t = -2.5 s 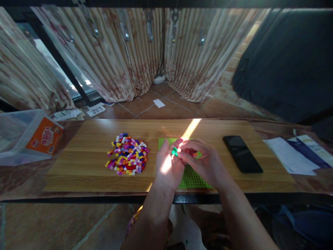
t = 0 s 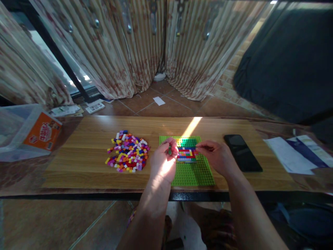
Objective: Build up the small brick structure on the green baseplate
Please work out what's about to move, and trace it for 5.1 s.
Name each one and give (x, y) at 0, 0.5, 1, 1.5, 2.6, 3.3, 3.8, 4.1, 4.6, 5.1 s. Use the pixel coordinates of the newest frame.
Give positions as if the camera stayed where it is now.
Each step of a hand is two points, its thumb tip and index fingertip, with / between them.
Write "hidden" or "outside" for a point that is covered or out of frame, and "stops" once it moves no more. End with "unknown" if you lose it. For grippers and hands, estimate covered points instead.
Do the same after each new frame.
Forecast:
small green brick: hidden hidden hidden hidden (184, 154) (193, 147) (195, 146) stops
left hand: (170, 145)/(171, 140) (170, 145)/(170, 140) (171, 145)/(172, 141) (174, 144)/(175, 141) (172, 138)/(184, 139) (168, 141)/(174, 140) (168, 141)/(174, 140) (169, 141)/(174, 140) (169, 141)/(174, 140) (167, 138)/(177, 139)
right hand: (197, 149)/(196, 148) (197, 148)/(197, 149) (196, 148)/(196, 149) (198, 148)/(197, 149) (188, 148)/(184, 148) (196, 148)/(191, 148) (195, 149)/(194, 146) (197, 145)/(196, 144) (195, 145)/(194, 144) (201, 140)/(197, 140)

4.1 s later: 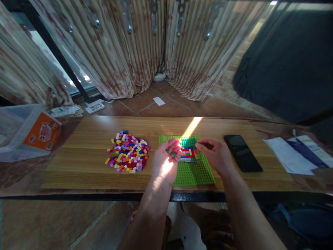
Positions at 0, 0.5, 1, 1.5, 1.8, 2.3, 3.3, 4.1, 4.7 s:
small green brick: (174, 154) (174, 154) (178, 153) (178, 151) (188, 150) (201, 149) (197, 150) hidden hidden
small green brick: (169, 150) (169, 150) (172, 149) (174, 147) (169, 148) (168, 150) (168, 150) (172, 150) (180, 148)
left hand: (169, 142)/(174, 140) (169, 141)/(174, 140) (167, 138)/(177, 139) (168, 136)/(181, 138) (165, 138)/(176, 139) (168, 140)/(174, 141) (168, 140)/(174, 141) (170, 139)/(180, 141) (171, 138)/(184, 139)
right hand: (197, 145)/(196, 144) (195, 145)/(194, 144) (201, 140)/(198, 140) (182, 153)/(178, 154) (204, 141)/(202, 140) (202, 150)/(201, 150) (196, 148)/(197, 150) (205, 138)/(205, 143) (186, 148)/(182, 149)

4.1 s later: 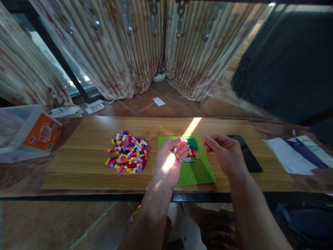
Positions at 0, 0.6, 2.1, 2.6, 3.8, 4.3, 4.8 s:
small green brick: (173, 150) (180, 148) (195, 147) (195, 151) hidden hidden hidden
left hand: (170, 140)/(180, 141) (172, 138)/(185, 139) (168, 141)/(172, 140) (168, 141)/(172, 140) (143, 150)/(148, 150) (103, 163)/(103, 157) (117, 145)/(123, 143)
right hand: (205, 138)/(205, 144) (186, 149)/(182, 149) (195, 150)/(194, 147) (194, 151)/(196, 147) (165, 160)/(162, 158) (152, 164)/(148, 165) (148, 154)/(146, 154)

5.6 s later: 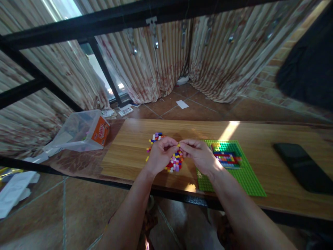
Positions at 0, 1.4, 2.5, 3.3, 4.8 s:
left hand: (180, 148)/(179, 147) (158, 137)/(163, 134) (177, 141)/(177, 139) (184, 143)/(183, 138) (166, 157)/(168, 156)
right hand: (179, 145)/(178, 148) (184, 151)/(181, 153) (185, 145)/(183, 142) (193, 148)/(193, 147) (177, 156)/(172, 153)

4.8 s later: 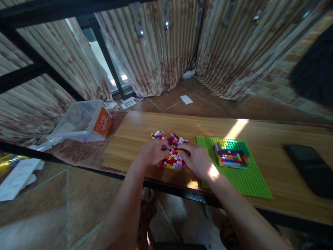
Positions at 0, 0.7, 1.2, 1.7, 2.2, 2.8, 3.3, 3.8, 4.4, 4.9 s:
left hand: (169, 152)/(171, 152) (155, 147)/(156, 149) (156, 149)/(156, 151) (156, 152)/(161, 150) (157, 152)/(162, 148) (163, 147)/(166, 148) (167, 148)/(168, 145) (171, 144)/(169, 142) (188, 150)/(186, 146) (173, 147)/(173, 143)
right hand: (181, 151)/(176, 148) (170, 151)/(167, 151) (168, 151)/(166, 152) (170, 150)/(168, 148) (168, 150)/(167, 147) (172, 148)/(170, 147) (182, 146)/(176, 142) (198, 147)/(190, 144) (188, 144)/(183, 147) (176, 145)/(174, 147)

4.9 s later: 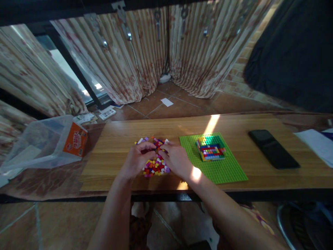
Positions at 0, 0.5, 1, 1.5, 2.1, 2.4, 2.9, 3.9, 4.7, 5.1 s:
small black brick: hidden (200, 139) (223, 144) (222, 146) (224, 146) (223, 146) hidden hidden hidden hidden
small black brick: hidden hidden (188, 146) (188, 147) (190, 148) (199, 147) (219, 145) (223, 147) (224, 146) (225, 145)
left hand: (157, 154)/(157, 149) (168, 149)/(166, 145) (191, 149)/(190, 145) (191, 150)/(190, 147) (193, 151)/(193, 147) (201, 150)/(201, 146) (218, 149)/(218, 137) (219, 151)/(221, 141) (227, 153)/(230, 141) (227, 153)/(224, 141)
right hand: (160, 151)/(159, 152) (200, 144)/(197, 141) (225, 149)/(223, 147) (225, 148)/(224, 146) (225, 147)/(225, 147) (224, 146)/(223, 145) (227, 148)/(220, 145) (227, 149)/(223, 149) (229, 141)/(224, 141) (233, 141)/(224, 138)

